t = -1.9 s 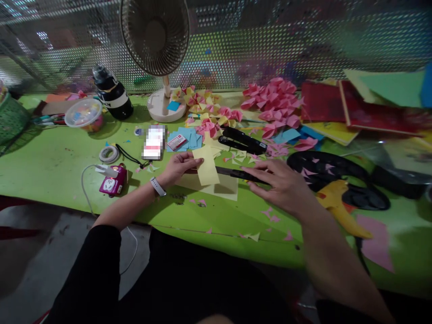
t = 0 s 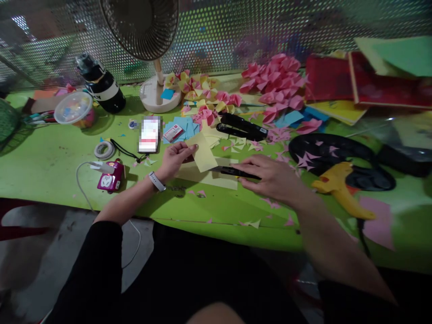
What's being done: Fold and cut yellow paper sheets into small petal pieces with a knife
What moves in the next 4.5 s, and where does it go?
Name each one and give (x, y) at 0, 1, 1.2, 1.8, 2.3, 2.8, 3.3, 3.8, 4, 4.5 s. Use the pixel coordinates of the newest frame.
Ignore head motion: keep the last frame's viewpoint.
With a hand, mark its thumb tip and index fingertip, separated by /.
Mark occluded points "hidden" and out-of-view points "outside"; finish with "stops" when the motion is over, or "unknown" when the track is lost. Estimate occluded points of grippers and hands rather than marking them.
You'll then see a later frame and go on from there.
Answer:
black and yellow utility knife: (239, 173) (235, 185) (259, 166) (273, 167) stops
small yellow paper piece: (203, 155) (204, 154) (204, 156) (206, 171) (219, 174) (217, 171) (216, 174) stops
left hand: (198, 147)/(189, 153) (198, 147)/(190, 153) (199, 150)/(189, 152) (205, 159)/(197, 159) (208, 160)/(208, 171) (211, 168)/(216, 173) (216, 174)/(214, 180) (217, 175)/(211, 182) (217, 175)/(209, 182) (218, 175)/(202, 184)
right hand: (239, 175)/(227, 169) (235, 185)/(221, 179) (255, 170)/(245, 164) (222, 178)/(208, 175) (229, 180)/(219, 177) (220, 173)/(225, 173) (222, 171)/(225, 166) (220, 172)/(223, 173) stops

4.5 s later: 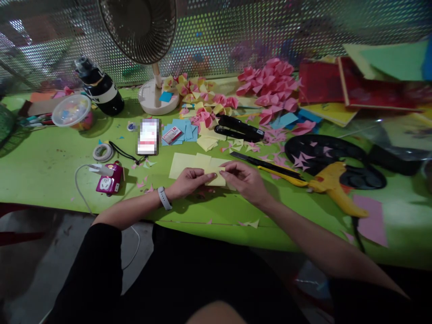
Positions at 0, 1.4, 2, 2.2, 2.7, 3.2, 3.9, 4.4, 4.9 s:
black and yellow utility knife: (271, 168) (271, 168) (271, 168) (271, 168) (271, 168) (271, 168) (268, 165) (267, 166) (263, 158)
small yellow paper piece: (215, 176) (213, 172) (211, 172) (212, 173) (217, 172) (217, 171) (209, 162) (207, 163) (205, 160)
left hand: (217, 176)/(202, 185) (216, 183)/(210, 185) (216, 182)/(214, 187) (217, 186)/(215, 191) (214, 183)/(207, 185) (212, 183)/(206, 185) (205, 159)/(200, 166) (203, 156)/(199, 163) (201, 155)/(197, 161)
right hand: (219, 174)/(221, 176) (215, 179)/(225, 185) (221, 182)/(226, 186) (218, 186)/(224, 191) (226, 183)/(230, 187) (222, 181)/(229, 187) (246, 168)/(252, 161) (252, 170)/(260, 165) (250, 163)/(245, 154)

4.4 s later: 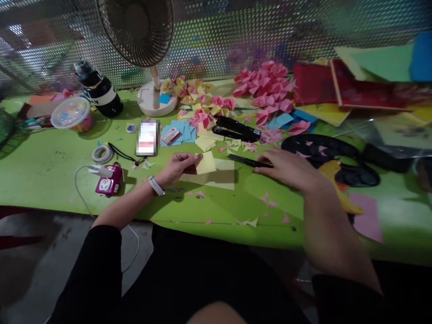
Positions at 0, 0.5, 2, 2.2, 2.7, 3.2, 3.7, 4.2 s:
black and yellow utility knife: (265, 166) (260, 158) (236, 168) (235, 169) (235, 168) (234, 170) (228, 172) (259, 160)
small yellow paper piece: (206, 163) (203, 160) (209, 165) (208, 165) (207, 162) (207, 161) (209, 162) (197, 150)
left hand: (202, 157)/(198, 163) (200, 155)/(196, 161) (203, 158)/(203, 163) (203, 158)/(203, 164) (201, 156)/(200, 163) (201, 156)/(200, 164) (203, 157)/(201, 165) (193, 146)/(189, 154)
right hand: (250, 169)/(257, 165) (248, 162)/(242, 154) (234, 170)/(228, 165) (235, 171)/(231, 164) (233, 171)/(226, 167) (231, 173)/(225, 167) (227, 175)/(221, 169) (252, 163)/(248, 159)

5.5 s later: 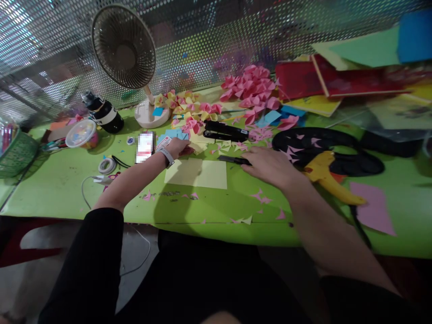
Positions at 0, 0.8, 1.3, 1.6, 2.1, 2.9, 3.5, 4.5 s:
black and yellow utility knife: (248, 162) (257, 166) stops
small yellow paper piece: (196, 173) (192, 176) (188, 178) (190, 176) (188, 178) (193, 171) stops
left hand: (192, 144)/(192, 145) (186, 155)/(187, 155) (187, 158)/(187, 156) (188, 159)/(188, 157) (192, 160)/(192, 172) (197, 174)/(200, 177) (201, 178)/(204, 179) (207, 185)/(207, 191)
right hand: (242, 164)/(243, 164) (195, 194)/(190, 179) (187, 197)/(186, 178) (190, 194)/(185, 189) (201, 186)/(193, 181) (202, 171)/(207, 175) (202, 170)/(209, 165) (201, 171)/(208, 175)

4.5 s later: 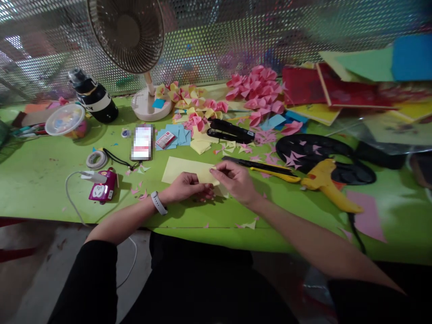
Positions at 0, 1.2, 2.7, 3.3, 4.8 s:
black and yellow utility knife: (263, 167) (263, 167) (249, 156) (241, 158) (229, 166)
small yellow paper piece: (207, 175) (207, 169) (193, 157) (195, 159) (197, 161)
left hand: (217, 188)/(211, 193) (207, 182)/(203, 185) (191, 156)/(188, 165) (193, 159)/(191, 168) (194, 158)/(190, 173)
right hand: (209, 171)/(214, 176) (213, 176)/(223, 183) (243, 163)/(241, 156) (241, 161)/(231, 157) (233, 167)/(222, 165)

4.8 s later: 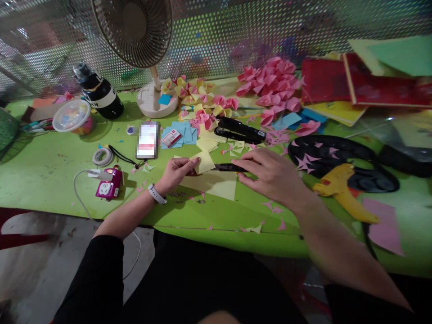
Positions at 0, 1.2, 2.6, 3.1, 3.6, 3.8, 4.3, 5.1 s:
black and yellow utility knife: (237, 168) (261, 167) stops
small yellow paper piece: (203, 162) (208, 169) (207, 139) (207, 143) stops
long yellow paper sheet: (206, 182) (206, 182) (214, 186) (204, 179) (203, 177) (203, 180) (199, 177) (205, 169)
left hand: (201, 160)/(195, 174) (207, 168)/(201, 176) (202, 141)/(201, 141) (193, 141)/(191, 148) (193, 184)/(197, 183) (197, 183)/(199, 184) (211, 217)/(218, 183) (211, 217)/(216, 181)
right hand: (240, 169)/(228, 166) (223, 174)/(221, 171) (218, 180)/(214, 179) (223, 188)/(213, 184) (223, 187)/(216, 182) (224, 183)/(221, 187) (222, 177)/(226, 182) (212, 211)/(213, 179)

